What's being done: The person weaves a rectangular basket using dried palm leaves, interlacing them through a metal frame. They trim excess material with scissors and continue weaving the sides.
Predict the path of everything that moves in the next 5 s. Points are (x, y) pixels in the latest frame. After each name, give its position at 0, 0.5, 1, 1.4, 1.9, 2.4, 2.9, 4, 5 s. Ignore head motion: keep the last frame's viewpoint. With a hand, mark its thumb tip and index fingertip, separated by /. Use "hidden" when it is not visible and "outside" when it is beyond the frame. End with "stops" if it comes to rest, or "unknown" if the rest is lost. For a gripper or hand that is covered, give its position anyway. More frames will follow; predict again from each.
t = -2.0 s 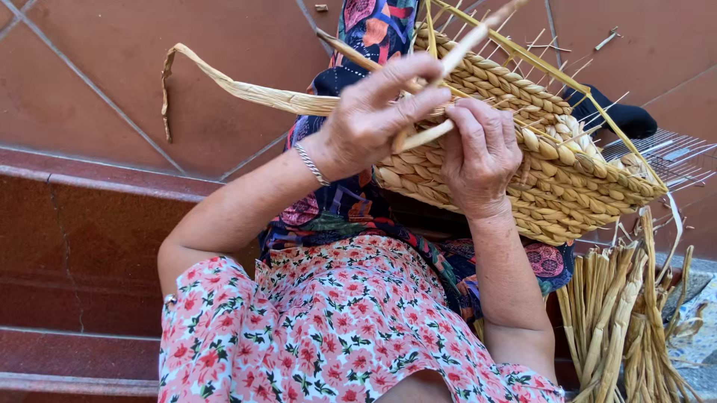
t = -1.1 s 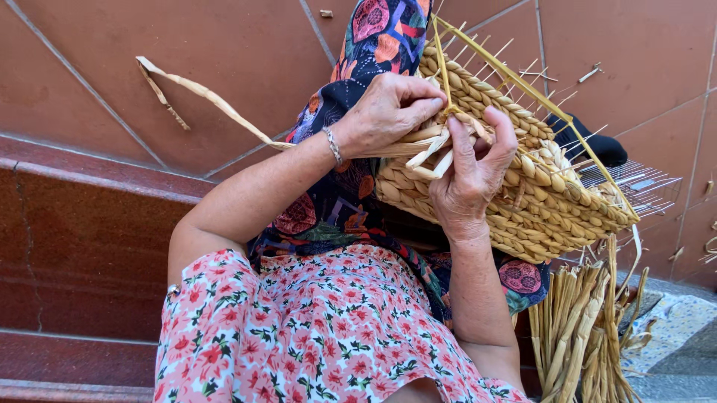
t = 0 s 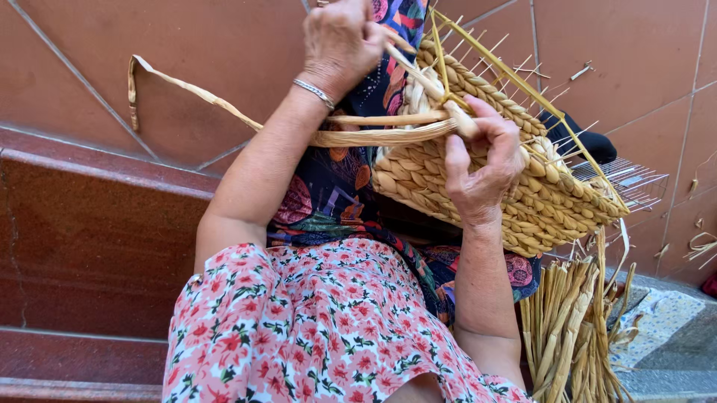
woven rectangular basket: (499, 151) (501, 151) (502, 149) (502, 156) (508, 167) (514, 232) (545, 253) (563, 259) (552, 249)
long dried leaf strip: (255, 127) (255, 127) (264, 78) (276, 45) (544, 45) (484, 192) (559, 279) (536, 300) (450, 297)
short dried leaf strip: (409, 67) (368, 45) (368, 45) (410, 105) (547, 168) (535, 320) (610, 376) (621, 330) (555, 256)
left hand: (370, 9)/(363, 15) (281, 14)/(279, 9) (411, 107)/(419, 93) (422, 83)/(418, 63) (377, 114)/(372, 75) (428, 231)/(431, 171) (523, 359)/(563, 338) (565, 282)/(601, 281) (475, 309)/(502, 301)
right hand: (462, 135)/(479, 126) (454, 111)/(465, 95) (453, 108)/(457, 89) (434, 93)/(457, 92) (653, 173)/(690, 197) (601, 279)/(618, 278) (607, 294)/(619, 297) (571, 306)/(612, 300) (591, 285)/(602, 289)

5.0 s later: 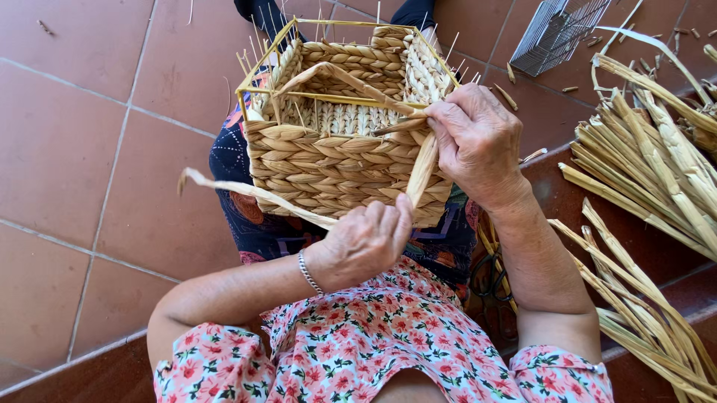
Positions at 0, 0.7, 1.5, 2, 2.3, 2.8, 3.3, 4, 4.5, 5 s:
woven rectangular basket: (350, 123) (353, 118) (354, 108) (353, 102) (354, 95) (359, 83) (350, 85) (361, 97) (355, 99) (353, 96)
long dried leaf strip: (325, 222) (162, 93) (405, 274) (394, 270) (371, 254) (463, 208) (335, 68) outside outside outside
left hand: (391, 220)/(399, 195) (94, 64)/(30, 3) (395, 171)/(416, 125) (362, 149)/(397, 123) (403, 124)/(426, 125) (382, 88)/(360, 77) (326, 49)/(311, 29) (404, 107)/(401, 114) (396, 103)/(382, 106) (370, 81)/(356, 93)
right hand: (428, 117)/(431, 112) (411, 144)/(422, 120) (420, 150)/(432, 134) (419, 151)/(416, 122) (414, 146)/(416, 121) (442, 141)/(450, 131) (419, 133)/(442, 103) (436, 120)/(447, 111) (436, 125)/(446, 101) (429, 126)/(445, 96)

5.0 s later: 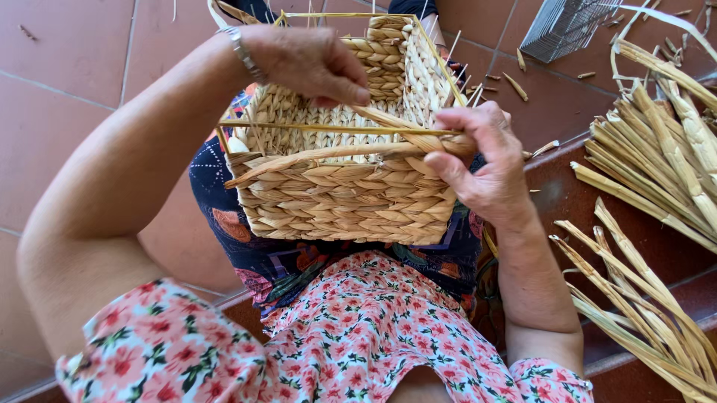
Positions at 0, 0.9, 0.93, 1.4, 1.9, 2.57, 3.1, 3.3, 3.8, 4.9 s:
woven rectangular basket: (342, 125) (347, 135) (347, 136) (352, 139) (348, 148) (352, 166) (352, 166) (349, 169) (348, 146) (352, 142)
long dried leaf strip: (224, 22) (240, 58) (239, 58) (241, 74) (299, 116) outside (570, 262) (537, 207) (501, 197) (450, 257)
short dried leaf strip: (319, 153) (319, 153) (319, 153) (319, 153) (319, 153) (319, 153) (322, 175) (293, 198) hidden hidden
left hand: (361, 101)/(348, 112) (339, 124)/(342, 127) (339, 124)/(341, 129) (338, 164)/(329, 143) (346, 148)/(331, 137) (345, 399)/(360, 401) (336, 278)/(325, 263) (427, 206)/(375, 166) (389, 174)/(365, 164) (380, 145)/(379, 136)
right hand: (426, 155)/(442, 122) (429, 146)/(435, 119) (427, 144)/(434, 120) (392, 183)/(399, 159) (435, 184)/(443, 177) (405, 252)/(369, 241) (495, 178)/(486, 166) (477, 191)/(514, 171) (485, 172)/(509, 182) (442, 267)/(447, 252)

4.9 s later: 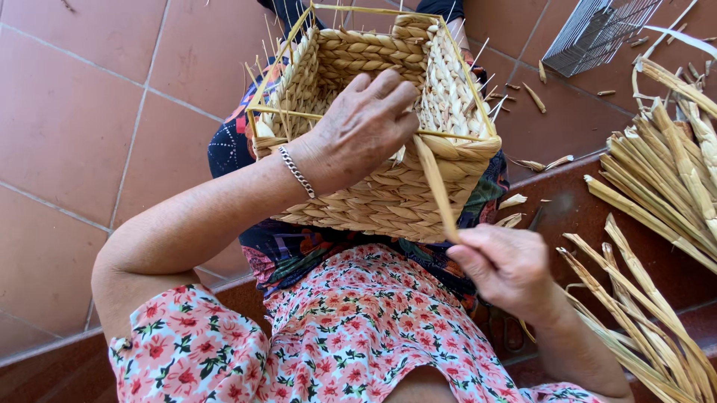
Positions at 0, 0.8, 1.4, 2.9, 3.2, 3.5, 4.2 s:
long dried leaf strip: (459, 241) (416, 230) (416, 230) (416, 230) (463, 262) (505, 248) (553, 256)
short dried leaf strip: hidden (479, 118) (484, 126) (452, 175) (462, 178) (454, 183) hidden
left hand: (399, 128)/(399, 118) (436, 142)/(447, 127) (451, 158)/(445, 153) (435, 156)/(434, 147) (403, 192)/(444, 174) (460, 176)/(472, 158) (453, 186)/(464, 178)
right hand: (450, 251)/(456, 238) (416, 249)/(429, 219) (436, 188)/(444, 165) (456, 201)/(472, 201) (466, 193)/(481, 194) (465, 211)/(472, 204) (496, 181)/(506, 177)

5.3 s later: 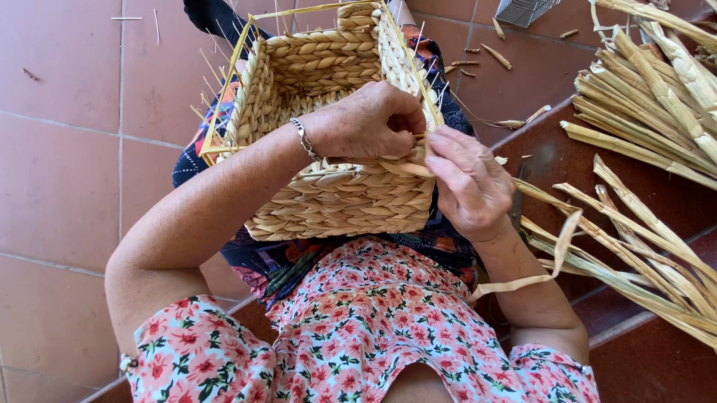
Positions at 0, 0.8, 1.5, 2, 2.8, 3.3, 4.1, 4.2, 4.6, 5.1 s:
woven rectangular basket: (330, 123) (330, 114) (327, 118) (336, 111) (348, 92) (337, 100) (330, 107) (333, 102) (330, 103) (327, 110)
short dried leaf strip: (414, 169) (410, 162) (419, 153) (413, 112) (420, 115) (416, 119) (432, 121) (439, 121) (452, 112) (441, 130)
left hand: (408, 143)/(416, 137) (409, 137)/(426, 135) (417, 140)/(418, 138) (407, 80)/(409, 84) (408, 126)/(409, 107) (417, 141)/(404, 147) (411, 128)/(405, 112) (406, 146)/(400, 119) (390, 144)/(399, 120) (383, 152)/(380, 145)
right hand: (425, 160)/(431, 156) (419, 150)/(421, 143) (421, 160)/(419, 154) (414, 168)/(430, 148) (437, 136)/(434, 119) (436, 137)/(434, 129) (444, 114)/(443, 116) (454, 104)/(452, 110) (471, 98)/(458, 105) (473, 93)/(464, 100)

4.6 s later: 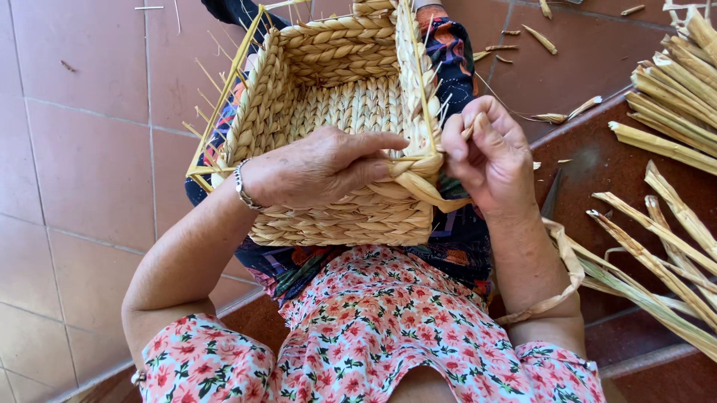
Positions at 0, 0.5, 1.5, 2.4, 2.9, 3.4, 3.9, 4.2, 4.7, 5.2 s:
woven rectangular basket: (327, 125) (326, 129) (325, 145) (318, 152) (325, 142) (331, 139) (328, 144) (323, 152) (326, 150) (336, 156)
long dried leaf strip: (558, 229) (558, 229) (558, 229) (595, 260) (623, 250) (662, 244) (641, 185) (590, 227) stops
short dried leaf strip: (465, 134) (453, 149) (466, 141) (465, 108) stops
left hand: (391, 172)/(404, 143) (385, 176)/(384, 167) (383, 169)/(385, 162) (377, 134)/(373, 129) (432, 132)/(423, 124) (424, 131)/(411, 126) (422, 124)/(405, 133) (399, 106)/(406, 113) (327, 183)/(321, 162) (349, 182)/(340, 177)
right hand: (487, 119)/(473, 124) (492, 110)/(483, 116) (506, 103)/(497, 116) (481, 124)/(480, 111) (519, 158)/(528, 141) (550, 174)/(562, 162) (618, 158)/(629, 140) (538, 195)/(576, 164) (524, 203)/(529, 203) (512, 254)/(542, 241)

